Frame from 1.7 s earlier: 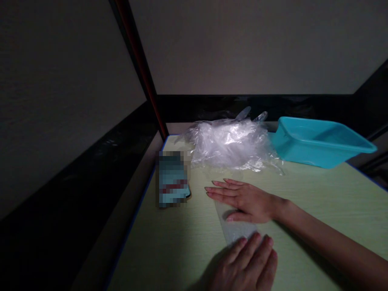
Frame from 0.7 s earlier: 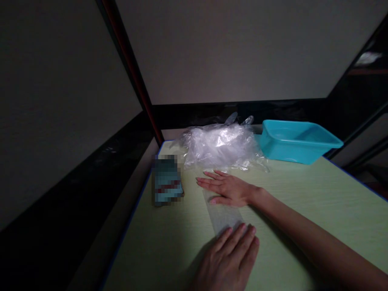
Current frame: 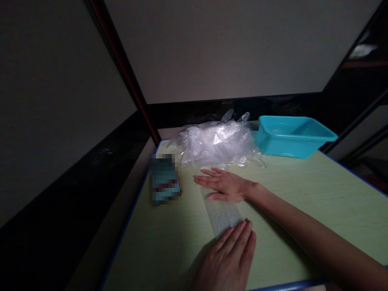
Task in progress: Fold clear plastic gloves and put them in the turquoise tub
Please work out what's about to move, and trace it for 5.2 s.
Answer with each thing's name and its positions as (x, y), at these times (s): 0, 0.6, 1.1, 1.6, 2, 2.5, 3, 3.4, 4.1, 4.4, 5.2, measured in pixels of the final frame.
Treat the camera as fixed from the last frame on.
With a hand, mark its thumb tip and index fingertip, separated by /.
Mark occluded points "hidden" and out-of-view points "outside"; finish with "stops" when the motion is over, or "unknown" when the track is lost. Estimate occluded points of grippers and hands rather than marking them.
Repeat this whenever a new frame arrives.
folded clear plastic glove: (221, 212) (221, 212) (221, 212) (221, 212) (221, 212) (221, 212) (221, 212) (221, 211) (225, 210) (224, 211) (231, 223)
left hand: (238, 256)/(255, 235) (242, 278)/(257, 237) (249, 290)/(264, 244) (212, 241)/(224, 223) (212, 240)/(224, 229) (213, 241)/(224, 230) (213, 241)/(224, 229) (212, 242)/(224, 230) (215, 244)/(225, 227) (217, 239)/(225, 236) (222, 252)/(234, 240)
right hand: (208, 202)/(195, 182) (208, 201)/(195, 181) (209, 194)/(201, 174) (249, 214)/(244, 214) (259, 232)/(252, 235) (256, 236)/(254, 241) (253, 235)/(253, 240) (252, 235)/(244, 232) (252, 231)/(243, 232) (250, 243)/(242, 235) (256, 237)/(244, 235)

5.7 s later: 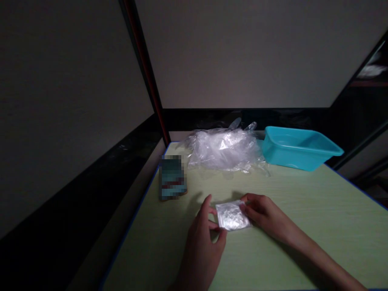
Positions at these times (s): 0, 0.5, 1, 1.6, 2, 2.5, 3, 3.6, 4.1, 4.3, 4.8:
left hand: (219, 230)/(213, 197) (217, 226)/(204, 190) (216, 225)/(210, 187) (215, 222)/(208, 187) (211, 226)/(207, 194) (231, 239)/(232, 210) (241, 249)/(233, 213) (238, 250)/(233, 213) (226, 246)/(226, 212) (226, 250)/(224, 211) (230, 255)/(223, 211)
right hand: (240, 207)/(242, 213) (241, 205)/(237, 198) (245, 212)/(236, 208) (230, 255)/(221, 208) (230, 255)/(223, 205) (236, 236)/(225, 204) (234, 238)/(224, 205) (234, 240)/(225, 206) (235, 240)/(229, 203) (237, 237)/(232, 200) (243, 244)/(235, 208)

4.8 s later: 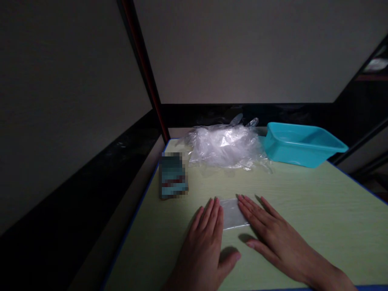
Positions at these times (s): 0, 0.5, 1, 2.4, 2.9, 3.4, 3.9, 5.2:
folded clear plastic glove: (232, 213) (232, 213) (232, 213) (235, 229) (254, 210) (269, 207) (281, 193) (351, 181)
left hand: (233, 252)/(225, 209) (228, 252)/(222, 206) (226, 246)/(228, 213) (222, 223)/(215, 236) (228, 208)/(230, 216) (262, 194)/(279, 204) (276, 185)/(274, 185) (276, 142)/(271, 141)
right hand: (246, 241)/(237, 206) (247, 236)/(238, 205) (256, 235)/(247, 232) (251, 232)/(246, 204) (273, 205)/(277, 185) (305, 228)/(293, 210) (291, 177)/(276, 179) (355, 157)/(334, 166)

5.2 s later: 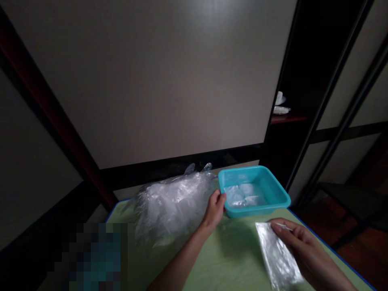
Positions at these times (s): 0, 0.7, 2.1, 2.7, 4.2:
folded clear plastic glove: (279, 254) (250, 219) (249, 219) (250, 224) (250, 218)
turquoise plastic tub: (252, 192) (263, 216) (267, 220) (269, 221) (265, 214)
left hand: (227, 194)/(225, 191) (233, 221)/(229, 230) (234, 223)/(232, 232) (233, 224)/(230, 233) (233, 219)/(226, 230)
right hand: (274, 224)/(267, 230) (247, 205)/(246, 206) (245, 219)/(231, 213) (245, 235)/(239, 228) (286, 200)/(279, 187)

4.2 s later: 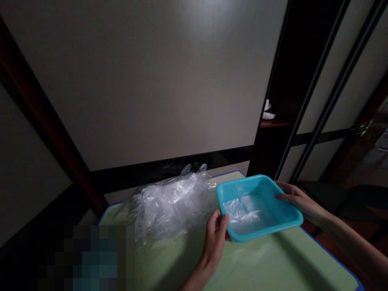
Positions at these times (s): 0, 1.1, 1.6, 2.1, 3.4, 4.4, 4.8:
turquoise plastic tub: (258, 208) (245, 183) (245, 185) (242, 191) stops
unfolded clear plastic glove: hidden hidden hidden hidden hidden (171, 221) (168, 278)
left hand: (231, 214)/(224, 225) (240, 237)/(237, 230) (235, 244)/(234, 236) unknown
right hand: (274, 196)/(268, 185) (263, 180)/(264, 179) (262, 183)/(262, 182) (219, 210)/(218, 204) (185, 232)/(175, 213) (177, 265)/(171, 269) outside

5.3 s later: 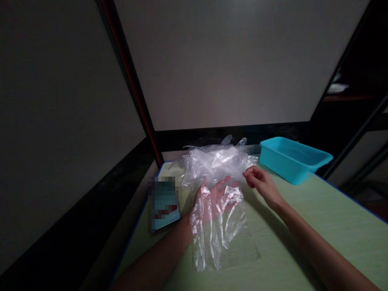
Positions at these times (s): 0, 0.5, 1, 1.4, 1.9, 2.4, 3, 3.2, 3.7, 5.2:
unfolded clear plastic glove: (222, 221) (222, 222) (228, 228) (231, 230) (235, 230) (238, 221) (239, 217) (239, 218) (237, 225) (236, 226)
left hand: (212, 175)/(230, 177) (209, 176)/(231, 178) (210, 174)/(229, 178) (224, 180)/(231, 178) (219, 179)/(226, 177) (222, 179)/(229, 178) (204, 175)/(216, 173) (213, 182)/(210, 174) (265, 247)/(260, 215) unknown
right hand: (242, 173)/(246, 178) (234, 190)/(235, 174) (241, 201)/(233, 178) (240, 201)/(233, 191) (250, 203)/(259, 206) (250, 192)/(259, 196) (251, 195)/(261, 197) (251, 197)/(259, 198) (252, 205)/(259, 206) (276, 187)/(281, 189)

